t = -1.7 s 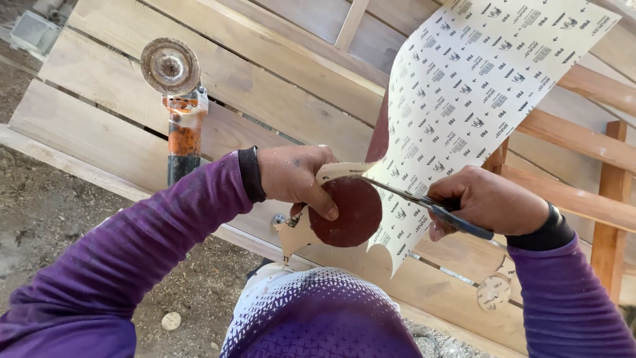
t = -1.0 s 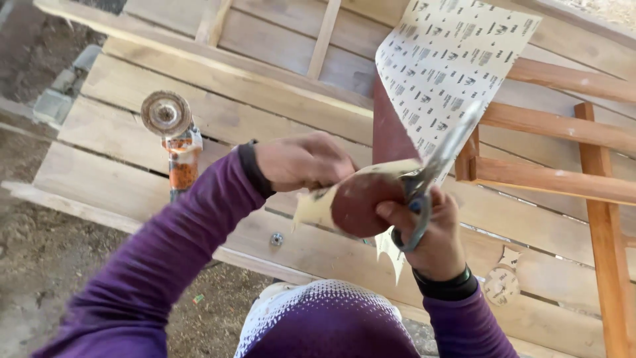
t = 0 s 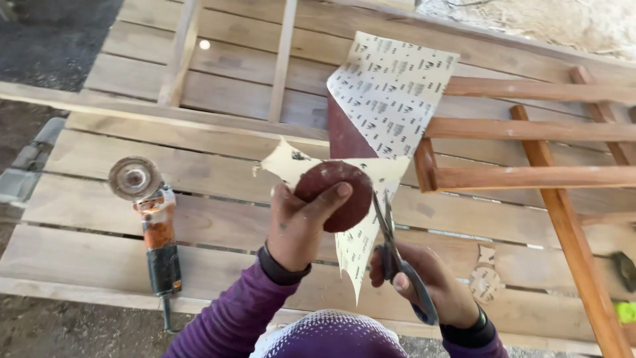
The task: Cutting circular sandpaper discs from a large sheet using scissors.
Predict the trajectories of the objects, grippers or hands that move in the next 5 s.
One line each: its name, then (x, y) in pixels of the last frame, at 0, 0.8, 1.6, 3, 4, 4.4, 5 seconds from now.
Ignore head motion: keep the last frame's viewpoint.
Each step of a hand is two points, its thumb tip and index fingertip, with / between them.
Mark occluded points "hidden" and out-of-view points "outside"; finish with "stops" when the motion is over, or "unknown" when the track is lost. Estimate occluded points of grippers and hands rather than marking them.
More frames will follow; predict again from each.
blue-handled scissors: (395, 257) (404, 249) (413, 252) (419, 231) (394, 270) stops
dark red template disc: (334, 196) (356, 205) (360, 217) (357, 243) (343, 216) (352, 224) (354, 224)
large sandpaper sheet: (388, 114) (390, 112) (377, 119) (354, 139) stops
star-shaped sandpaper scrap: hidden hidden hidden (368, 196) (385, 181) (403, 196) (407, 198)
left hand: (345, 189)/(349, 174) (368, 201)/(373, 187) (374, 215)/(380, 191) (367, 252)/(375, 234) (352, 207)/(357, 197) (364, 219)/(371, 207) (368, 218)/(371, 207)
right hand: (394, 278)/(375, 264) (402, 269)/(383, 254) (402, 267)/(404, 270) (395, 266)/(392, 238) (394, 295)/(373, 268) (394, 291)/(374, 278) (391, 289)/(387, 292)

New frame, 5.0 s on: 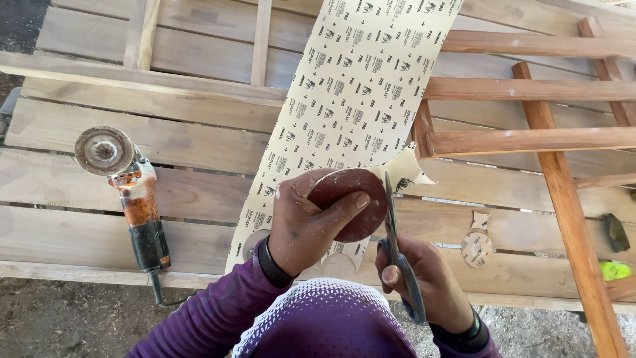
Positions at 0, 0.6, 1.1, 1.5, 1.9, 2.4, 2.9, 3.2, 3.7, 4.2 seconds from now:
blue-handled scissors: (395, 249) (396, 248) (399, 249) (402, 250) (403, 255) (423, 237) (405, 228) (451, 244) (446, 262) (485, 258)
dark red template disc: (348, 205) (349, 210) (350, 216) (347, 222) (345, 223) (341, 230) (358, 239) (403, 245) (404, 262) (445, 258)
cut sandpaper disc with printed back: hidden hidden hidden hidden hidden hidden (340, 217) (329, 229) (329, 248) (375, 259)
star-shaped sandpaper scrap: (405, 171) (412, 185) (413, 209) (411, 226) (408, 231) (386, 242) (369, 250) (360, 255) stops
left hand: (363, 198)/(367, 186) (364, 205)/(369, 189) (364, 214)/(373, 199) (361, 225)/(366, 207) (360, 229)/(368, 210) (354, 239)/(362, 222) (356, 233)/(360, 218) (314, 232)/(330, 213) (314, 234)/(316, 229) (359, 252)/(361, 242)
right hand: (389, 272)/(385, 271) (389, 269)/(386, 271) (396, 274)/(391, 274) (394, 277)/(395, 274) (392, 280)/(401, 281) (402, 267)/(406, 274) (371, 249)/(377, 238) (420, 257)/(424, 248) (422, 271)/(421, 269) (462, 262)/(463, 259)

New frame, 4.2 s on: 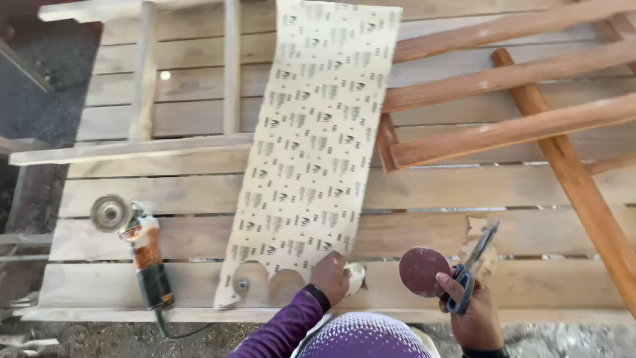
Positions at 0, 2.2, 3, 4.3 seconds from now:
blue-handled scissors: (469, 268) (374, 249) (317, 295) (318, 299)
dark red template disc: (424, 271) (361, 275) (331, 315) (331, 314)
large sandpaper sheet: (313, 149) (314, 185) stops
cut sandpaper disc with printed back: (353, 277) hidden (410, 259) (410, 259)
left hand: (345, 270)/(349, 261) (280, 324)/(277, 319) (327, 323)/(331, 313) (310, 322)/(319, 314)
right hand: (442, 274)/(446, 270) (361, 269)/(365, 259) (330, 301)/(337, 289) (336, 317)/(333, 293)

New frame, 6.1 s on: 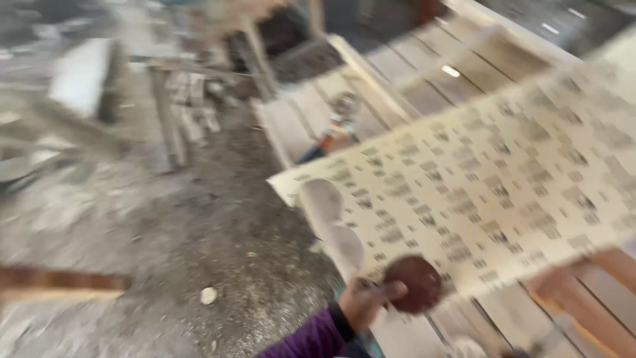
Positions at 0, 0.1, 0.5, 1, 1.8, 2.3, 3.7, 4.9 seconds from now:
dark red template disc: (412, 284) (423, 296) (465, 328) (479, 336) (486, 345) (484, 343) (476, 335) (472, 339)
large sandpaper sheet: (477, 184) (509, 204) (574, 287) (548, 281) (521, 276) (523, 282) (535, 288) (550, 301)
left hand: (399, 290)/(404, 261) (413, 302)/(417, 287) (458, 328)/(457, 322) (473, 338)/(469, 344) (483, 347)/(479, 354) (484, 343)/(470, 339) (473, 336)/(471, 323) (469, 339)/(462, 326)

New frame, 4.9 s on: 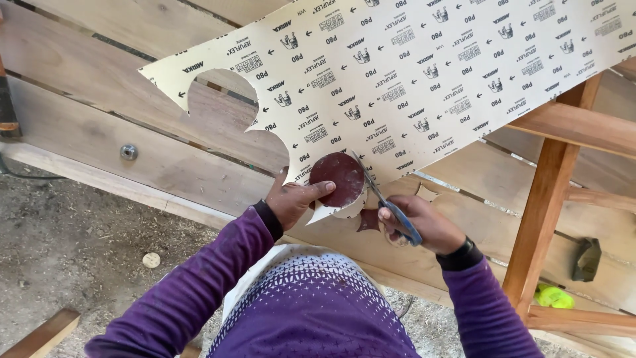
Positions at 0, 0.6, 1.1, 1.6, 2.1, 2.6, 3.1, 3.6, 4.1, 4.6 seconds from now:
blue-handled scissors: (386, 202) (388, 199) (393, 196) (392, 200) (381, 177) (384, 175) (395, 168) (392, 169) (394, 170) (405, 171)
dark red template disc: (337, 180) (335, 181) (331, 181) (323, 176) (326, 184) (326, 187) (330, 191) (325, 193) (325, 197) (300, 191)
large sandpaper sheet: (397, 80) (401, 82) (405, 81) (407, 83) (411, 79) (409, 82) (409, 77) (407, 76) (412, 74) (412, 69)
left hand: (331, 187)/(326, 168) (331, 186)/(331, 167) (323, 186)/(325, 163) (316, 179)/(317, 154) (319, 190)/(320, 160) (317, 191)/(319, 161) (317, 192)/(317, 163) (313, 191)/(318, 160) (309, 198)/(308, 163) (288, 196)/(306, 158)
right hand: (381, 209)/(390, 227) (384, 210)/(395, 222) (388, 211)/(397, 218) (393, 208)/(396, 225) (378, 189)/(396, 203) (383, 191)/(398, 194) (393, 186)/(410, 186) (386, 191)/(408, 189) (388, 192)/(414, 185) (407, 207)/(406, 184)

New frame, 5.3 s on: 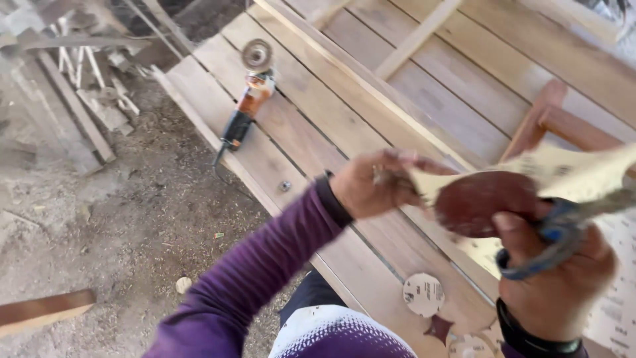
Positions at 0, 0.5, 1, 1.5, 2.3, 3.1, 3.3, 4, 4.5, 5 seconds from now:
blue-handled scissors: (564, 224) (530, 218) (484, 292) (512, 285) (543, 301) (561, 321) (561, 322) (548, 323) (546, 315) (497, 346)
dark red template disc: (486, 203) (448, 196) (431, 205) (454, 221) (474, 229) (491, 249) (488, 252) (464, 253) (470, 292) (446, 269)
large sandpaper sheet: (596, 189) (587, 255) (608, 265) outside outside outside outside (576, 254) stops
left hand: (423, 166)/(458, 191) (462, 196)/(476, 189) (445, 197)/(457, 185) (474, 217)/(487, 211) (502, 235)/(504, 227) (514, 265)/(516, 247) (511, 269)/(512, 245) (483, 279)/(481, 252) (477, 351)/(493, 330) (466, 271)/(479, 261)
right hand: (493, 221)/(519, 209) (485, 226)/(502, 218) (472, 318)/(460, 293) (502, 320)/(483, 288) (512, 319)/(519, 318) (532, 346)/(536, 337) (532, 342)/(540, 344) (524, 352)/(535, 350) (470, 312)/(479, 311) outside/(472, 339)

